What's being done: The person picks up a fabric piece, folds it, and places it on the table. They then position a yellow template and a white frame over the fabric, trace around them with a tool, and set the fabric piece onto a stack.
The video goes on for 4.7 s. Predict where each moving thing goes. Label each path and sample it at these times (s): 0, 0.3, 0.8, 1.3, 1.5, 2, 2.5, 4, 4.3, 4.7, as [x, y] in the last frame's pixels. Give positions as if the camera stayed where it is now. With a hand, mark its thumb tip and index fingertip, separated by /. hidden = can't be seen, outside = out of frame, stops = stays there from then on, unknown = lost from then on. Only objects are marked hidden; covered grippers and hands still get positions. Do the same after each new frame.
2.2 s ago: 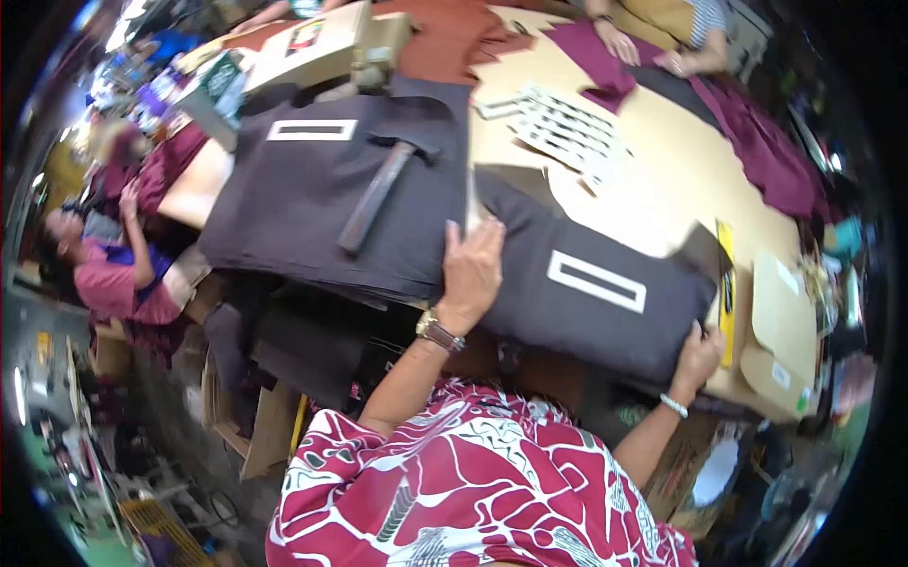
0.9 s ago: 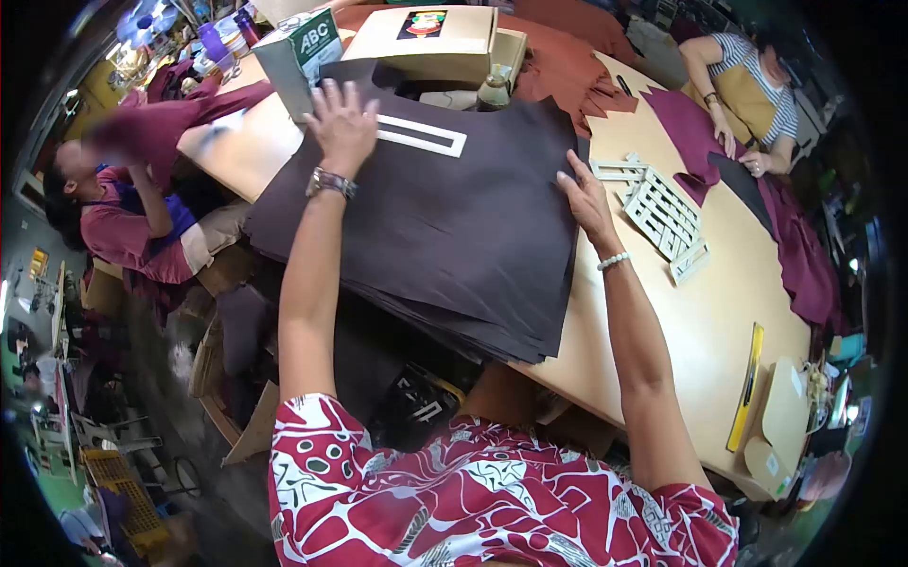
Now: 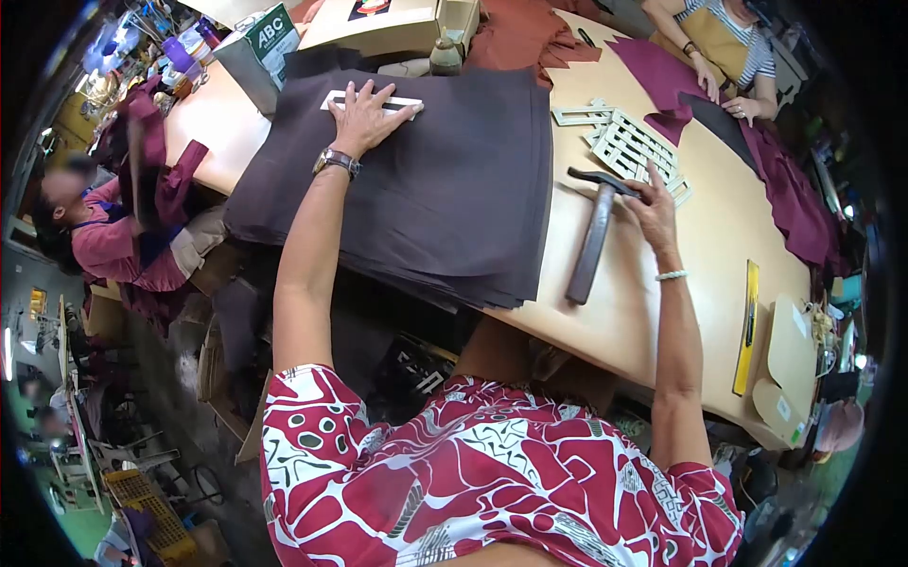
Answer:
hammer: [596, 231] [548, 166] [456, 171] stops
dark fabric piece: hidden hidden hidden [326, 333] [326, 333] [326, 333] [326, 333] [319, 330] [317, 323] [311, 312]
left hand: [413, 114]/[390, 87] [414, 113]/[392, 88] [274, 148]/[256, 134] [371, 346]/[348, 325] [371, 349]/[355, 321] [391, 341]/[372, 312] [403, 340]/[384, 312] [373, 343]/[360, 324] [371, 339]/[365, 338] [359, 335]/[351, 332]
right hand: [624, 196]/[645, 160] [586, 128]/[606, 102] [528, 196]/[565, 150] [592, 312]/[613, 289] [594, 309]/[613, 286] [598, 305]/[613, 283] unknown

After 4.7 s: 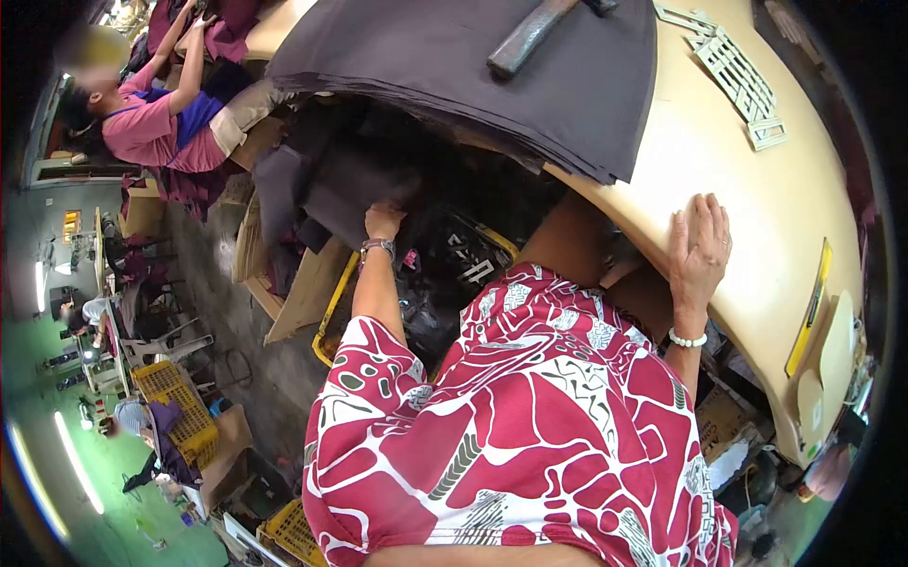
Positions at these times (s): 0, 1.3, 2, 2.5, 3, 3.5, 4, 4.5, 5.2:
dark fabric piece: [355, 184] [683, 210] hidden [780, 209] [780, 222] [769, 221] [739, 173] [723, 156] [733, 166]
white rectangular frame: [768, 135] [768, 135] [768, 135] hidden hidden hidden hidden [777, 134] [796, 95]
left hand: [406, 213]/[397, 209] [705, 172]/[699, 146] unknown
right hand: [682, 217]/[701, 198] [740, 186]/[731, 166] unknown

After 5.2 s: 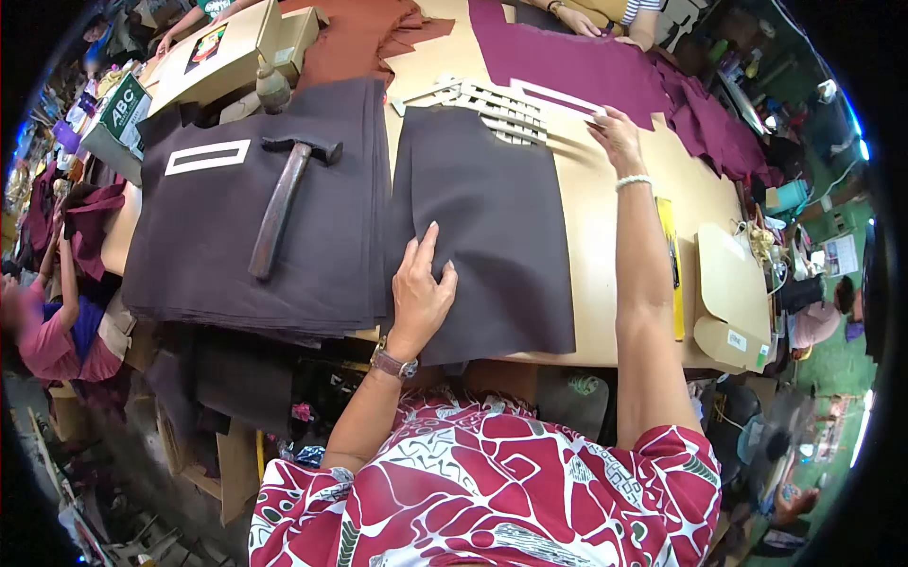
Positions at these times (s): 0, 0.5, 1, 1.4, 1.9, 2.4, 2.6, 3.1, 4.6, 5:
dark fabric piece: [482, 238] [482, 247] [532, 213] [531, 226] [537, 237] [530, 239] [528, 240] [528, 240] [539, 232] [528, 275]
white rectangular frame: [558, 98] hidden hidden hidden hidden hidden hidden hidden hidden [526, 206]
left hand: [445, 263]/[433, 221] [443, 260]/[429, 223] [492, 224]/[495, 199] [491, 230]/[497, 203] [494, 245]/[500, 217] [481, 245]/[486, 218] [479, 248]/[484, 221] [475, 247]/[481, 219] [599, 320]/[603, 269] [582, 384]/[588, 334]
right hand: [593, 115]/[601, 108] [514, 187]/[529, 152] [582, 180]/[602, 158] [588, 244]/[623, 229] [592, 270]/[620, 248] [582, 267]/[620, 249] [582, 267]/[620, 249] [581, 267]/[622, 249] [617, 269]/[622, 239] [610, 290]/[617, 259]

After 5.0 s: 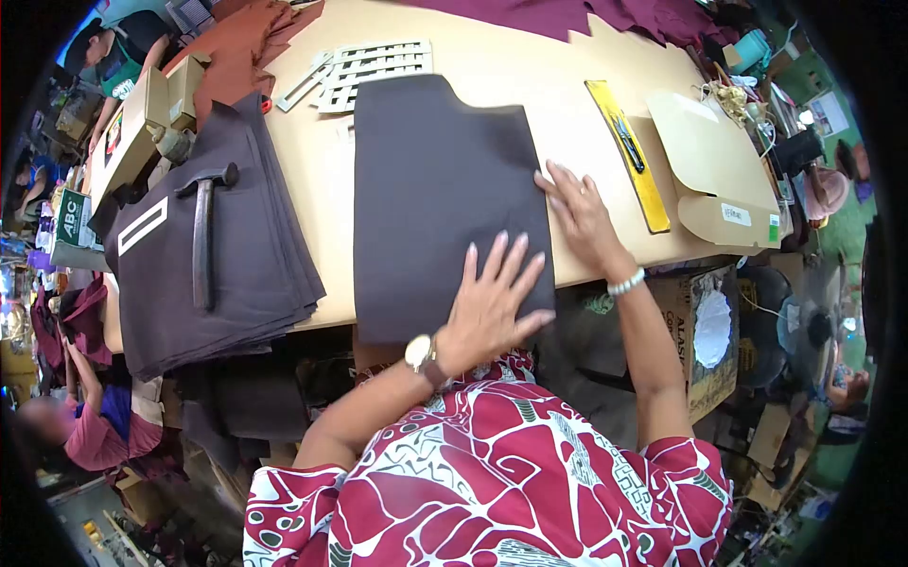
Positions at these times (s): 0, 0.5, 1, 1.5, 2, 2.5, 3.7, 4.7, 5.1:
dark fabric piece: [447, 213] [446, 213] [458, 225] [461, 229] [451, 228] [449, 230] [447, 228] [503, 223] [495, 204]
white rectangular frame: [345, 132] [345, 132] [345, 132] [345, 132] [345, 132] [345, 132] [345, 132] [402, 157] [364, 82]
small black thread snips: [630, 146] [630, 146] [630, 146] [622, 132] [555, 172] [541, 183] [547, 181] [572, 139] [572, 139]
left hand: [548, 315]/[538, 254] [544, 287]/[541, 249] [520, 151]/[512, 130] [525, 130]/[517, 125] [517, 164]/[522, 133] [516, 164]/[518, 132] [516, 168]/[518, 133] [386, 177]/[373, 144] [359, 119]/[337, 87]
right hand: [553, 197]/[548, 160] [537, 143]/[538, 113] [534, 151]/[546, 108] [621, 139]/[632, 137] [556, 161]/[547, 153] [540, 178]/[543, 157] [546, 176]/[550, 152] [608, 201]/[640, 177] [607, 202]/[636, 177]

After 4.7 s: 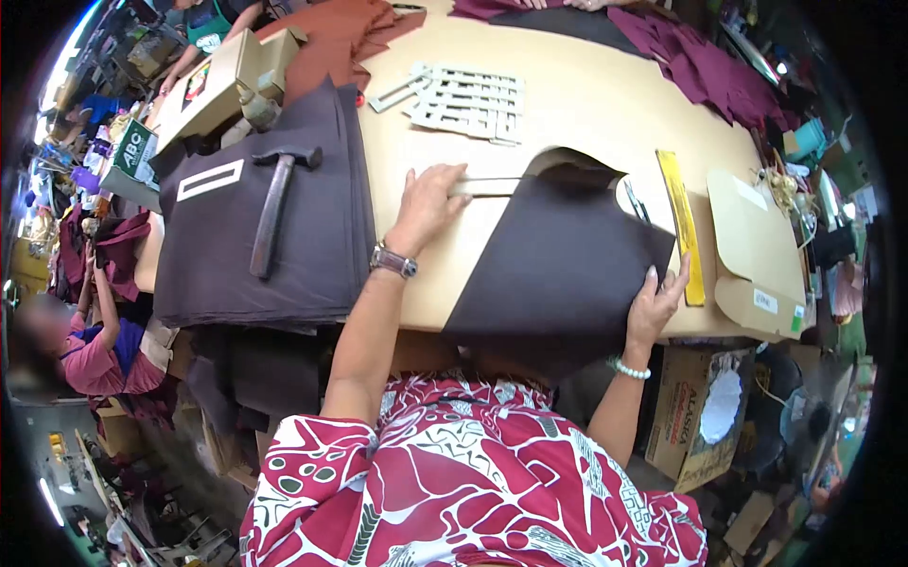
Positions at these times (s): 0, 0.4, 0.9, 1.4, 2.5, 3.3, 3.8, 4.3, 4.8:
dark fabric piece: [560, 269] [559, 247] [569, 256] [527, 254] [553, 275] [543, 266] [554, 270] [545, 268] [533, 272]
white rectangular frame: [482, 186] [463, 107] stops
small black thread snips: [638, 207] [638, 207] [638, 207] [637, 207] [684, 221] [684, 221] [684, 221] [684, 221] [682, 206]
left hand: [466, 201]/[460, 167] [456, 142]/[441, 105] [519, 201]/[505, 185] [462, 219]/[454, 188] [527, 286]/[513, 236] [350, 207]/[337, 150] [502, 273]/[491, 221] [518, 313]/[499, 261] [554, 312]/[546, 257]
right hand: [657, 269]/[689, 253] [656, 270]/[686, 252] [649, 269]/[680, 251] [637, 220]/[648, 201] [524, 253]/[517, 250] [684, 235]/[692, 214] [621, 250]/[649, 217] [664, 287]/[673, 269] [676, 205]/[693, 190]

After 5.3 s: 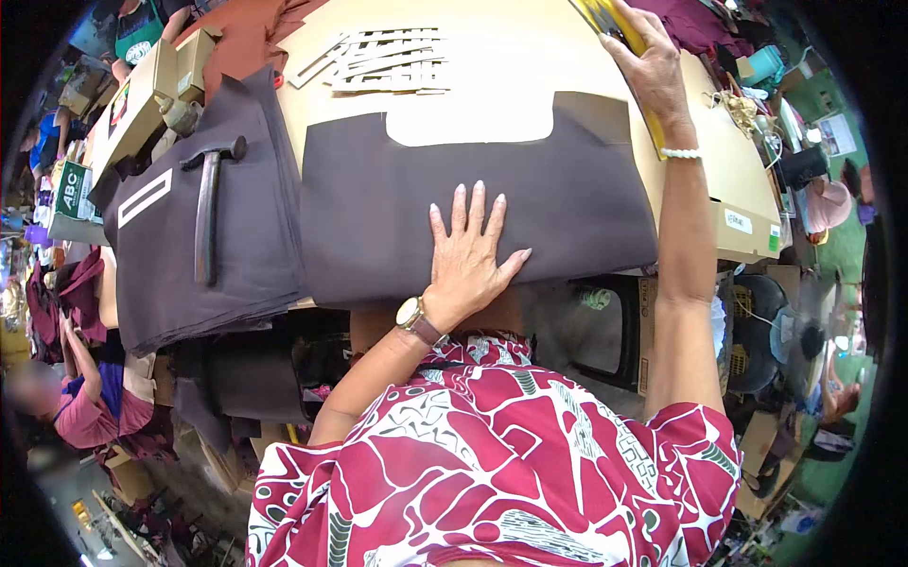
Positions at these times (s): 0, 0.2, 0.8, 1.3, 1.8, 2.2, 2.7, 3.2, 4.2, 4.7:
small black thread snips: [607, 21] [528, 116] [543, 160] [630, 137] [600, 121] stops
yellow ruler template: [629, 64] [495, 97] [494, 187] [512, 188] [512, 188] [512, 188] [512, 188] [512, 188] [508, 186] [490, 169]
left hand: [523, 254]/[500, 197] [522, 256]/[508, 207] [435, 250]/[393, 206] [424, 252]/[384, 209] [421, 250]/[382, 204] [432, 247]/[390, 202] [400, 191]/[363, 160] [397, 195]/[359, 162] [404, 228]/[372, 184] [409, 221]/[395, 189]
right hand: [609, 41]/[608, 10] [545, 131]/[525, 83] [550, 173]/[561, 162] [625, 143]/[636, 145] [637, 174]/[645, 180] [654, 168]/[660, 175] [616, 115]/[622, 107] [623, 108]/[624, 93] [608, 192]/[614, 175] [599, 178]/[602, 164]

